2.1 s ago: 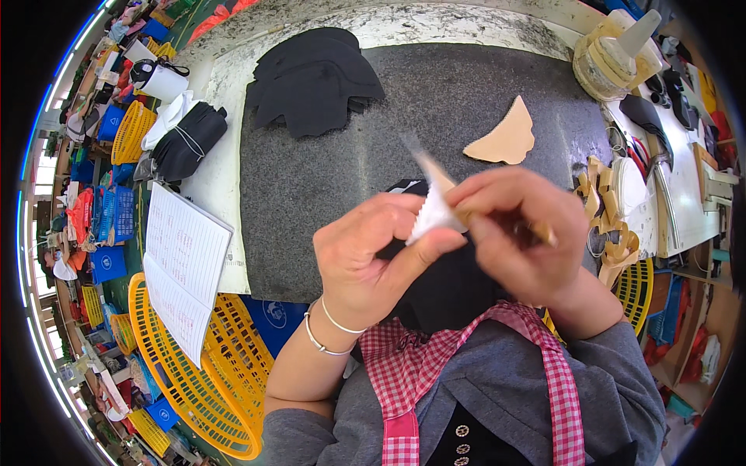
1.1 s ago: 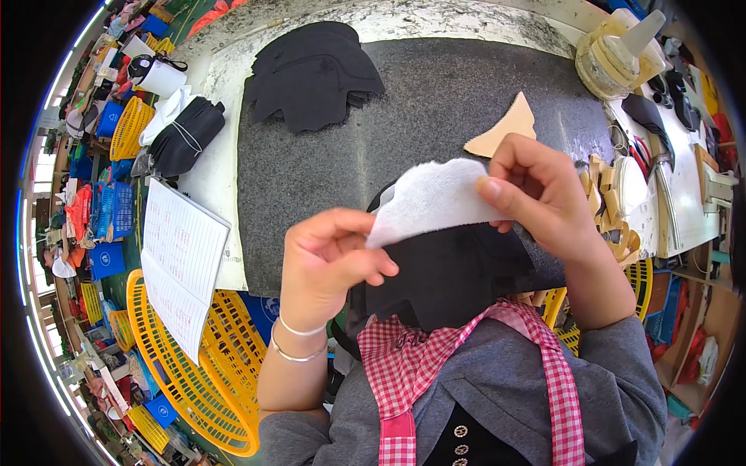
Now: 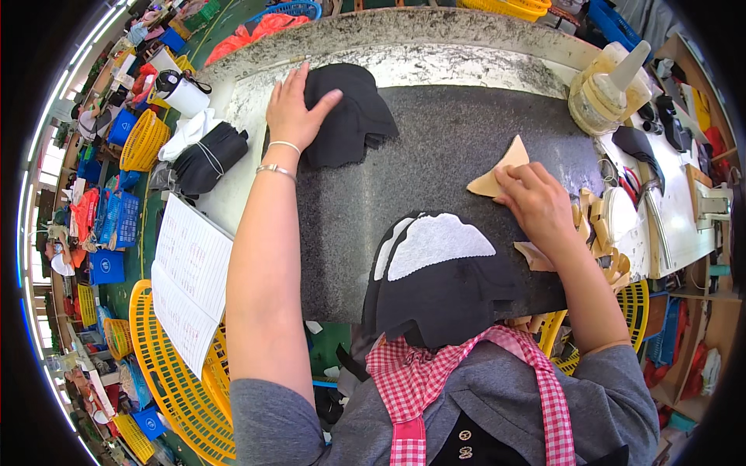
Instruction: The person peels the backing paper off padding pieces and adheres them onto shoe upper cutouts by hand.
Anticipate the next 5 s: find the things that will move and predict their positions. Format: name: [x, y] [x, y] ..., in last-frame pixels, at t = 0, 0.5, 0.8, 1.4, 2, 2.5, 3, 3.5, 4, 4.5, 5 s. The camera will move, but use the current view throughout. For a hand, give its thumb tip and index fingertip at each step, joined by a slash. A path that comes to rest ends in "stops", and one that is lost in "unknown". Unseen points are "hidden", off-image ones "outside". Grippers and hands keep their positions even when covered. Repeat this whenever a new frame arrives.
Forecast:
white scalloped padding piece: [502, 171] [506, 167] [512, 174] [532, 181] [441, 205] [478, 184] [446, 236] [451, 183] [431, 187] [439, 248] [432, 234]
black shoe upper cutout: [340, 119] [359, 176] [441, 239] [447, 303] stops
tan backing paper strip: hidden hidden hidden hidden hidden hidden [506, 196] [503, 256] [504, 264] [565, 295] hidden
tan backing paper: hidden hidden hidden hidden hidden hidden [452, 255] [457, 180] [435, 189] [542, 266] hidden
left hand: [337, 94]/[313, 71] [319, 150]/[303, 144] [353, 179]/[347, 133] [459, 254]/[461, 237] [436, 256]/[447, 247] [463, 267]/[441, 243] [414, 248]/[411, 204] [442, 222]/[437, 225] [460, 243]/[443, 242] [395, 264]/[399, 199] [350, 252]/[384, 243]
right hand: [500, 199]/[503, 172] [506, 201]/[496, 182] [511, 205]/[517, 203] [498, 245]/[491, 227] [459, 269]/[471, 250] [470, 250]/[468, 240] [533, 166]/[523, 175] [456, 236]/[464, 221] [467, 240]/[467, 230] [565, 288]/[552, 269] [465, 237]/[479, 237]

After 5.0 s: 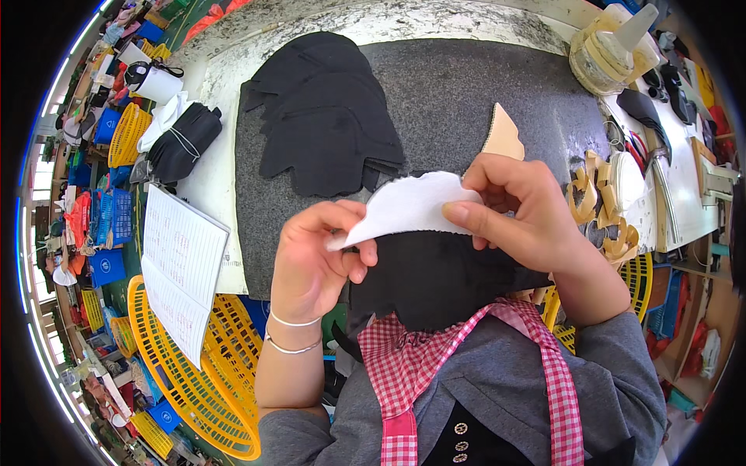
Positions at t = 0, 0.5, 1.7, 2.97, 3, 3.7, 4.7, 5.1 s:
white scalloped padding piece: [414, 206] [415, 216] [440, 215] hidden hidden hidden hidden hidden
white scalloped padding piece: [504, 137] [504, 137] [502, 128] [404, 151] [405, 152] [433, 184] [421, 141] [432, 156]
black shoe upper cutout: [329, 146] [329, 146] [326, 159] [449, 281] stops
tan backing paper strip: hidden hidden hidden hidden hidden [458, 213] [536, 134] [557, 145]
tan backing paper: hidden hidden hidden hidden hidden hidden [439, 129] [472, 149]
left hand: [317, 236]/[358, 220] [383, 237]/[371, 251] [242, 148]/[213, 101] [429, 216]/[442, 204] [428, 221]/[443, 209] [427, 237]/[413, 228] [427, 204]/[428, 197] [404, 202]/[384, 160]
right hand: [453, 208]/[470, 207] [444, 211]/[465, 213] [494, 165]/[489, 135] [466, 220]/[460, 202] [466, 223]/[459, 206] [480, 212]/[473, 197] [447, 203]/[450, 192] [515, 142]/[501, 137]

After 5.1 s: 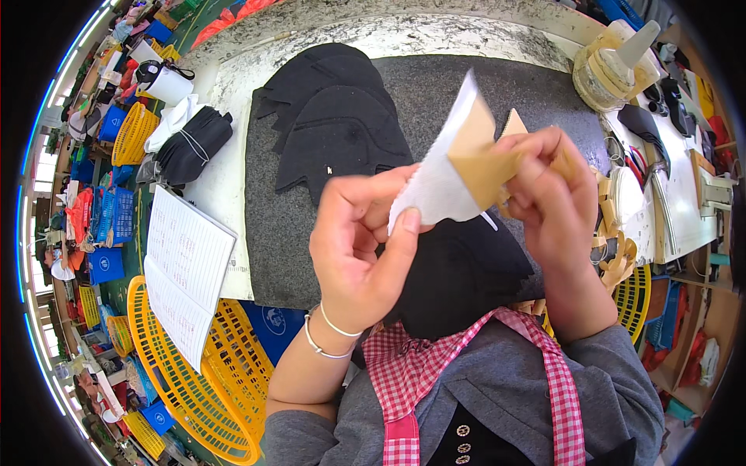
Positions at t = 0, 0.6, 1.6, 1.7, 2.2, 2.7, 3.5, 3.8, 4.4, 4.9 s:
white scalloped padding piece: [449, 172] [454, 244] [423, 228] [423, 228] [447, 214] [436, 230] hidden hidden hidden hidden
white scalloped padding piece: [514, 126] [514, 126] [514, 126] [514, 126] [514, 126] [514, 126] [508, 142] [518, 144] [419, 161] [444, 168]
black shoe upper cutout: [340, 146] [340, 146] [340, 146] [340, 146] [340, 146] [350, 150] [456, 265] [454, 270] stops
tan backing paper strip: [562, 163] [565, 120] [557, 101] stops
left hand: [419, 215]/[402, 174] [386, 249]/[389, 224] [389, 250]/[379, 261] [394, 252]/[379, 257] [429, 271]/[463, 239] [350, 146]/[317, 107] [423, 255]/[409, 195] [444, 245]/[439, 191] [439, 224]/[451, 207] [461, 267]/[442, 233]
right hand: [523, 160]/[510, 155] [500, 232]/[515, 183] [462, 215]/[480, 219] [462, 215]/[480, 219] [494, 211]/[497, 175] [579, 305]/[554, 275] [504, 166]/[502, 158] [547, 154]/[541, 141] [467, 224]/[467, 207] [478, 239]/[475, 236]

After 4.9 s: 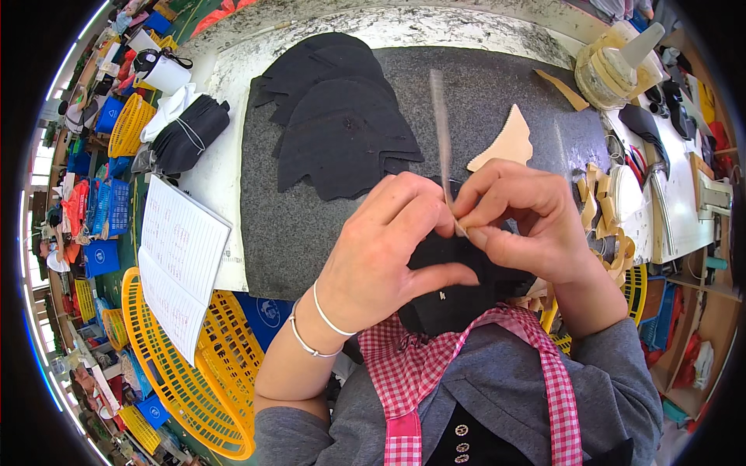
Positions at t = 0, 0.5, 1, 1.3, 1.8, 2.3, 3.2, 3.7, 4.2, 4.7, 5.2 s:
white scalloped padding piece: [444, 157] [445, 199] [449, 250] [448, 206] [428, 215] [433, 218] hidden hidden hidden hidden hidden
white scalloped padding piece: [507, 143] [507, 143] [507, 143] [507, 143] [507, 143] [502, 153] [511, 172] [521, 139] [507, 132] [604, 91] [482, 115]
white scalloped padding piece: hidden hidden hidden hidden hidden hidden hidden hidden hidden [509, 160] [520, 134]
black shoe upper cutout: [345, 140] [345, 140] [345, 140] [345, 140] [345, 140] [351, 138] [462, 263] [444, 269] stops
tan backing paper: hidden [475, 208] [565, 256] [551, 295] stops
left hand: [459, 260]/[440, 225] [417, 231]/[410, 207] [381, 259]/[398, 204] [353, 219]/[377, 226] [396, 235]/[387, 240] [345, 136]/[300, 109] [406, 234]/[414, 191] [475, 213]/[474, 200] [487, 186]/[501, 175] [489, 187]/[475, 179] [468, 181]/[462, 170]
right hand: [477, 232]/[474, 229] [509, 201]/[504, 190] [548, 304]/[538, 263] [496, 203]/[517, 189] [466, 210]/[491, 208] [496, 175]/[494, 132] [509, 186]/[516, 177] [493, 214]/[487, 193] [510, 195]/[518, 179] [645, 147]/[642, 138] [489, 187]/[483, 176]

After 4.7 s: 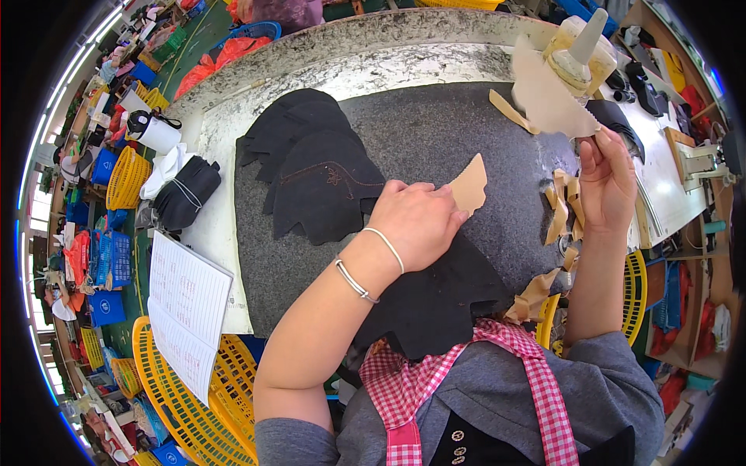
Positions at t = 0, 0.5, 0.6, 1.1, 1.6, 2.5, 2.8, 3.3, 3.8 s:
white scalloped padding piece: [548, 99] [422, 158] [405, 163] [410, 191] [416, 233] [400, 246] stops
white scalloped padding piece: [469, 186] [457, 167] [457, 167] [457, 167] [457, 167] [457, 167] [457, 167] [442, 195] [464, 181]
black shoe upper cutout with red stitching: [326, 186] [326, 186] [326, 186] [326, 186] [326, 186] [326, 186] [326, 186] [328, 186] [282, 173]
tan backing paper: hidden hidden hidden [434, 200] [478, 198] hidden hidden hidden hidden
left hand: [456, 214]/[443, 209] [424, 215]/[418, 207] [421, 215]/[418, 211] [353, 211]/[389, 179] [384, 248]/[391, 195] [367, 278]/[363, 281] [371, 269]/[361, 281] [323, 181]/[283, 159] [223, 179]/[203, 150]
right hand: [600, 140]/[595, 132] [444, 217]/[436, 208] [442, 220]/[436, 213] [469, 191]/[458, 191] [522, 149]/[513, 157] [437, 234]/[459, 238] [435, 238]/[461, 236] [463, 207]/[453, 179] [475, 200]/[486, 195]

